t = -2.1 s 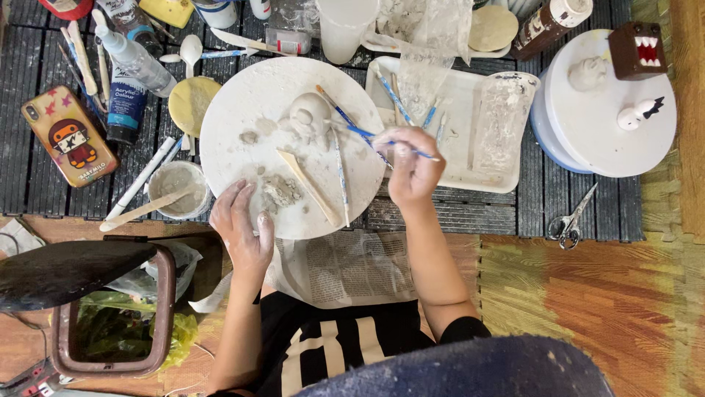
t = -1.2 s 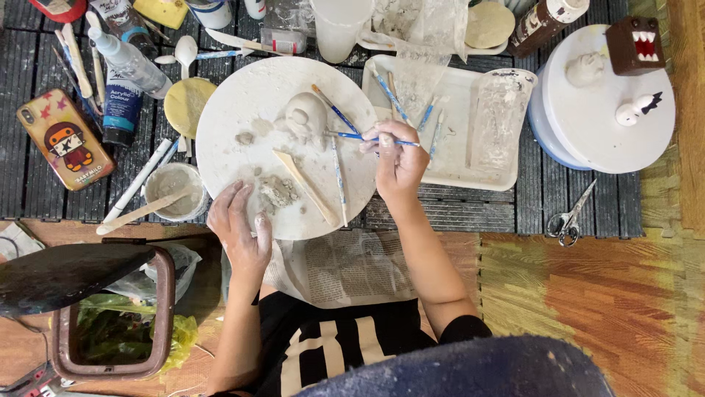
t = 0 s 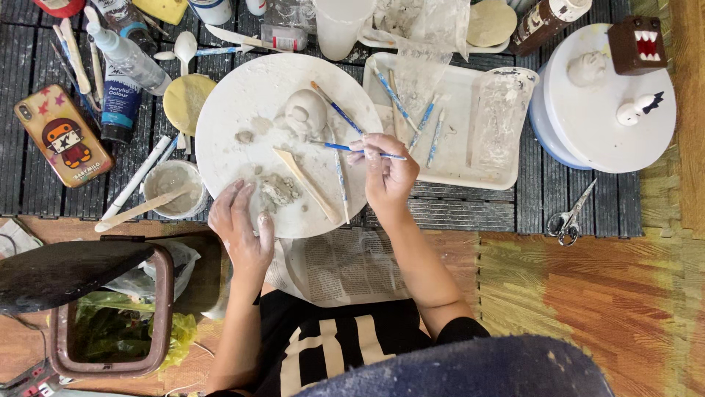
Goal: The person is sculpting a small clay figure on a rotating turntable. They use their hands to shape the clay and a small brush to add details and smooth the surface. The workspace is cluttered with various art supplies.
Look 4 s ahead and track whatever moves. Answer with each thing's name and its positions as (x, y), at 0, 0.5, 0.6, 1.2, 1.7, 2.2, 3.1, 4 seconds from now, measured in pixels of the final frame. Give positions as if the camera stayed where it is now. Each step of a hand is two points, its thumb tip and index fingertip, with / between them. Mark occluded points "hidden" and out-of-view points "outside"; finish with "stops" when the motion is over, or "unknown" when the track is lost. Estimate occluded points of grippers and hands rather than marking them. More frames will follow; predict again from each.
blue-handled detail brush: (358, 150) (369, 143) (366, 144) (354, 136) (350, 139) (345, 148) (341, 154) (333, 159)
left hand: (267, 215)/(250, 187) (284, 224)/(266, 199) (286, 225)/(269, 203) (282, 228)/(277, 215) (291, 228)/(286, 215) stops
right hand: (370, 148)/(369, 139) (394, 140)/(392, 132) (389, 138)/(386, 130) (374, 132)/(374, 119) (373, 133)/(371, 124) (367, 146)/(363, 137) (361, 153)/(360, 140) (348, 161)/(342, 153)

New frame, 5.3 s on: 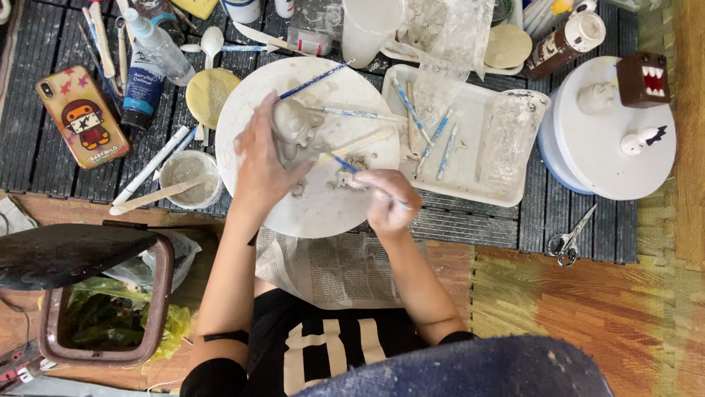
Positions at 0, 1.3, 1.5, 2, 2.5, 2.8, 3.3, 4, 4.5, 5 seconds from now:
blue-handled detail brush: (363, 176) (366, 165) (350, 170) (341, 177) (342, 176) (339, 170) (330, 178) (375, 174) (340, 164) (326, 177)
left hand: (314, 164)/(271, 95) (316, 167)/(259, 99) (315, 166)/(258, 99) (314, 164)/(259, 100) (314, 166)/(258, 100) (315, 167)/(259, 100) (315, 166)/(260, 100) (304, 152)/(284, 81) (307, 167)/(280, 80) (308, 166)/(280, 81)
right hand: (377, 187)/(367, 174) (394, 170)/(380, 161) (373, 177)/(361, 169) (357, 185)/(346, 179) (364, 182)/(352, 175) (353, 175)/(344, 170) (342, 190)/(334, 185) (402, 182)/(392, 170) (356, 172)/(346, 162) (337, 181)/(328, 176)

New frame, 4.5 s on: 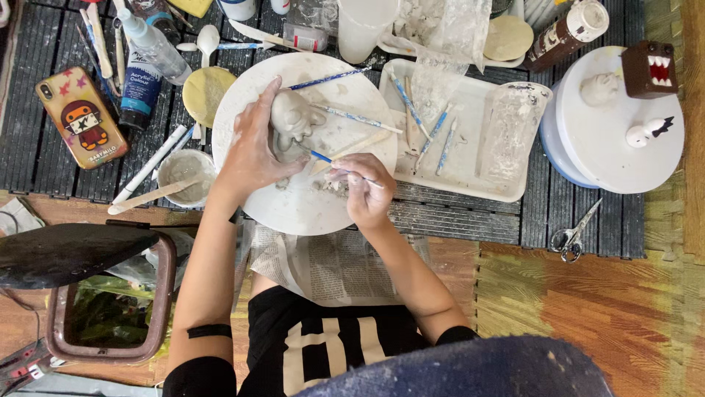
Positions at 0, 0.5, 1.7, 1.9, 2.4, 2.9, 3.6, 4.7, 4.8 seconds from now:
blue-handled detail brush: (337, 164) (323, 177) (378, 158) (363, 156) (359, 168) (355, 170) (375, 162) (374, 143) (377, 146)
left hand: (305, 167)/(276, 80) (306, 166)/(275, 80) (306, 155)/(286, 77) (309, 152)/(296, 78) (316, 160)/(298, 79) (313, 162)/(296, 79) (319, 154)/(281, 62) (322, 162)/(281, 67) (321, 163)/(279, 68)
right hand: (353, 172)/(343, 162) (334, 181)/(325, 177) (389, 163)/(396, 151) (372, 165)/(374, 153) (367, 176)/(363, 168) (364, 176)/(361, 169) (396, 168)/(396, 159) (396, 148)/(400, 135) (401, 149)/(403, 136)

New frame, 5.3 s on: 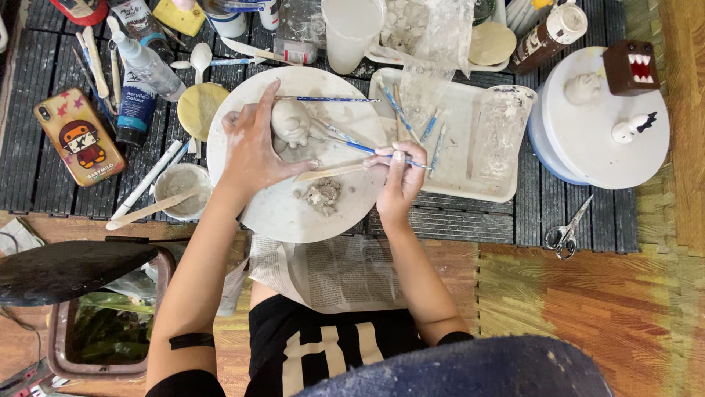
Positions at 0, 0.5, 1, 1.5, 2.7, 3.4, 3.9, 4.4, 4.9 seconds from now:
blue-handled detail brush: (377, 152) (379, 153) (371, 148) (364, 114) (386, 128) (352, 164) (352, 164) (352, 164) (373, 163)
white clay-smeared turntable: (297, 153) (297, 153) (297, 153) (297, 153) (297, 153) (297, 153) (297, 153) (297, 153) (296, 168)
small grey clay figure: (291, 122) (288, 123) (288, 123) (292, 121) (303, 125) (292, 148) stops
left hand: (313, 171)/(273, 83) (308, 156)/(265, 82) (311, 159)/(266, 81) (310, 160)/(275, 83) (318, 162)/(288, 89) (299, 216)/(287, 187) (314, 224)/(305, 193) (311, 216)/(301, 186) (317, 231)/(309, 204)
right hand: (398, 155)/(398, 144) (403, 155)/(403, 146) (387, 148)/(390, 139) (376, 106)/(370, 99) (415, 140)/(403, 130) (357, 210)/(357, 198) (342, 212)/(343, 199) (337, 212)/(337, 194) (387, 206)/(384, 195)

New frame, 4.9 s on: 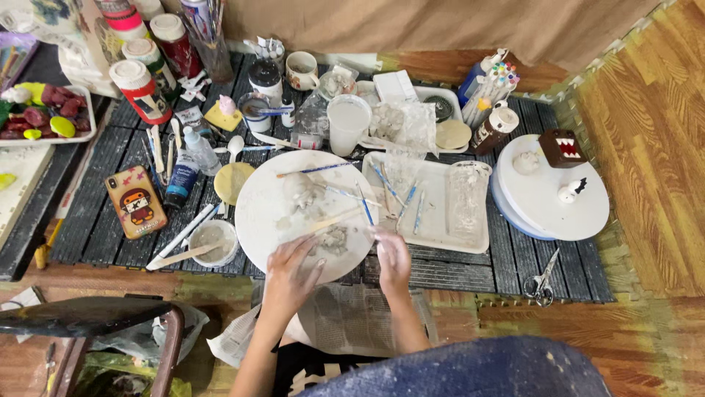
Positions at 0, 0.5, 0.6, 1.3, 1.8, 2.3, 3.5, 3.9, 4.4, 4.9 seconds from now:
blue-handled detail brush: (367, 210) (303, 242) (296, 246) (250, 205) (247, 196) stops
flat wooden sculpting tool: (336, 219) (336, 219) (336, 219) (336, 219) (336, 219) (336, 219) (338, 217) (346, 210) (352, 199) (343, 199)
left hand: (323, 264)/(317, 240) (305, 258)/(312, 256) (295, 254)/(299, 251) (259, 216)/(240, 214) (309, 254)/(306, 242) (313, 253)/(311, 231) (311, 224)/(308, 218) (310, 228)/(309, 216) (300, 226)/(300, 215) (296, 228)/(294, 212)
right hand: (380, 247)/(377, 238) (324, 283)/(322, 273) (323, 278)/(321, 270) (325, 251)/(326, 234) (328, 248)/(332, 226) (334, 241)/(329, 228) (340, 226)/(340, 210) (352, 211)/(348, 201) (357, 205)/(347, 193) (350, 205)/(336, 196)

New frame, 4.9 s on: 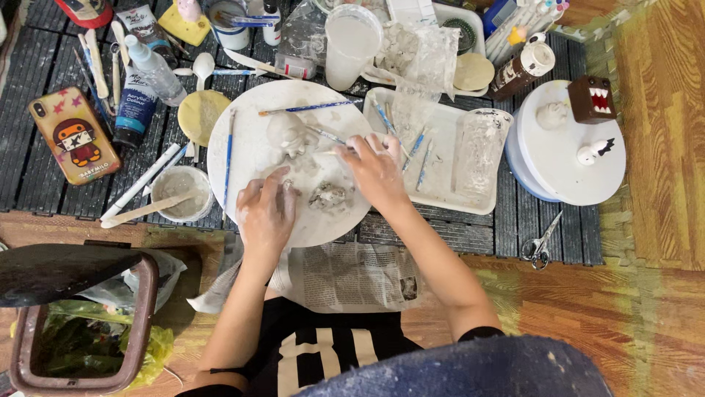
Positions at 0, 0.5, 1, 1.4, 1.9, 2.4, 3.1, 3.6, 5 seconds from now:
flat wooden sculpting tool: (344, 152) (341, 153) (340, 164) (323, 180) (287, 166) (320, 190) (357, 158) (367, 144) (375, 145)
left hand: (289, 187)/(286, 169) (285, 188)/(285, 174) (256, 192)/(261, 170) (233, 200)/(234, 169) (207, 245)/(198, 189) (210, 235)/(216, 184) (271, 198)/(264, 190) (290, 221)/(286, 211) (331, 231)/(321, 221)
right hand: (352, 160)/(336, 148) (347, 161)/(336, 150) (339, 176)/(321, 169) (337, 181)/(317, 173) (299, 170)/(286, 160) (333, 189)/(310, 190) (359, 165)/(350, 156) (362, 148)/(366, 139) (350, 203)/(344, 183)

